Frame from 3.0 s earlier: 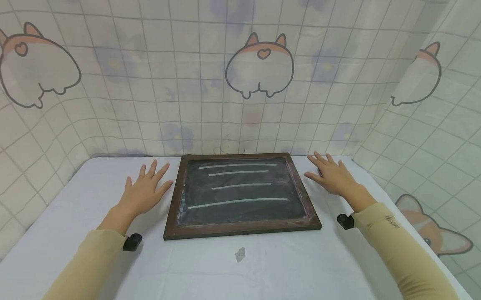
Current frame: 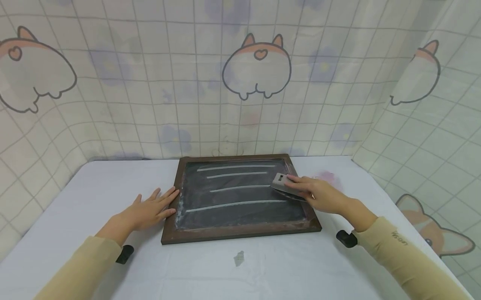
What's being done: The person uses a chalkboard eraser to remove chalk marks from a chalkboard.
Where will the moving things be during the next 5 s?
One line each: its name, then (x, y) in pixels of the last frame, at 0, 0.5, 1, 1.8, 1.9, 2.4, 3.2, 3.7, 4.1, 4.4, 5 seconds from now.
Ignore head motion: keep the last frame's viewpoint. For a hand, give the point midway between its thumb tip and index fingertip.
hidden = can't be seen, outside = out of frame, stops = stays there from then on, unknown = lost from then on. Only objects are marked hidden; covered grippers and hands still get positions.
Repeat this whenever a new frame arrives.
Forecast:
gray chalkboard eraser: (289, 187) (281, 194) (279, 195) (247, 197) (242, 198) (209, 201) (214, 199) (268, 195) (269, 195) (244, 197) (197, 204)
right hand: (290, 187) (283, 193) (282, 194) (251, 195) (246, 196) (215, 201) (222, 199) (270, 195) (272, 195) (249, 197) (203, 206)

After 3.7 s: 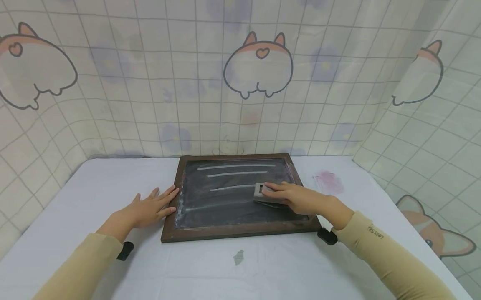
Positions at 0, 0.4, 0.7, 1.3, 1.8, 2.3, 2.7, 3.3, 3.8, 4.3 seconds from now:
gray chalkboard eraser: (268, 194) (270, 194) (245, 196) (197, 203) (196, 197) (196, 198) (204, 197) (250, 194) (277, 192) (240, 195)
right hand: (271, 195) (272, 194) (249, 196) (204, 205) (202, 199) (202, 201) (211, 198) (258, 195) (282, 192) (245, 196)

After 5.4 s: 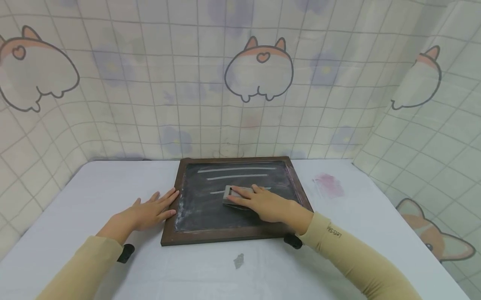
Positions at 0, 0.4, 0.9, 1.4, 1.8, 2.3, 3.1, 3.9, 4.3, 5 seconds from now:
gray chalkboard eraser: (238, 197) (271, 188) (274, 186) (257, 184) (242, 184) (216, 189) (236, 183) (211, 191) (206, 198) (271, 181)
right hand: (244, 199) (274, 190) (276, 187) (261, 186) (246, 186) (220, 191) (240, 185) (214, 194) (211, 199) (272, 182)

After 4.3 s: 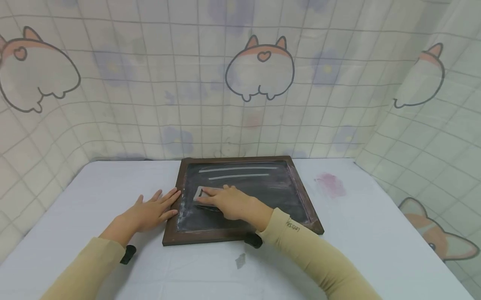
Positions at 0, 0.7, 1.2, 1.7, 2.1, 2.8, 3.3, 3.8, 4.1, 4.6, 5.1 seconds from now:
gray chalkboard eraser: (207, 198) (273, 181) (233, 192) (232, 197) (252, 190) (251, 187) (226, 199) (261, 186) (271, 181) (248, 192) (248, 193)
right hand: (212, 199) (273, 182) (237, 193) (236, 193) (254, 187) (252, 186) (230, 197) (263, 183) (272, 180) (251, 191) (251, 190)

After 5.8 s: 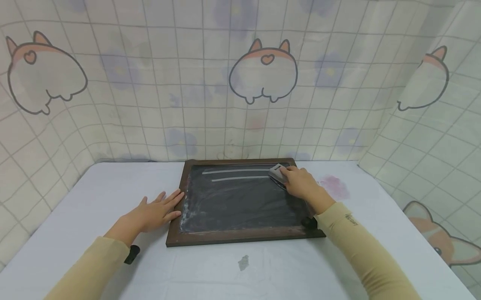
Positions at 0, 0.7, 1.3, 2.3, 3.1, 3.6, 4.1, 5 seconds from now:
gray chalkboard eraser: (280, 176) (266, 174) (251, 174) (226, 176) (214, 178) (257, 172) (207, 182) (264, 173)
right hand: (281, 174) (266, 175) (251, 175) (227, 176) (219, 178) (257, 171) (211, 182) (264, 172)

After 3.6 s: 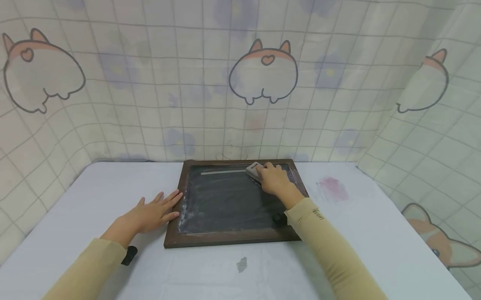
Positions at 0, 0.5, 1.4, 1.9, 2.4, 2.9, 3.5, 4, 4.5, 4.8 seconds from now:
gray chalkboard eraser: (256, 172) (206, 182) (263, 174) (253, 177) (238, 186) (277, 171) (282, 169) (262, 170) (248, 170) (240, 170)
right hand: (256, 172) (210, 183) (263, 173) (253, 178) (241, 186) (276, 171) (281, 172) (262, 171) (247, 172) (239, 171)

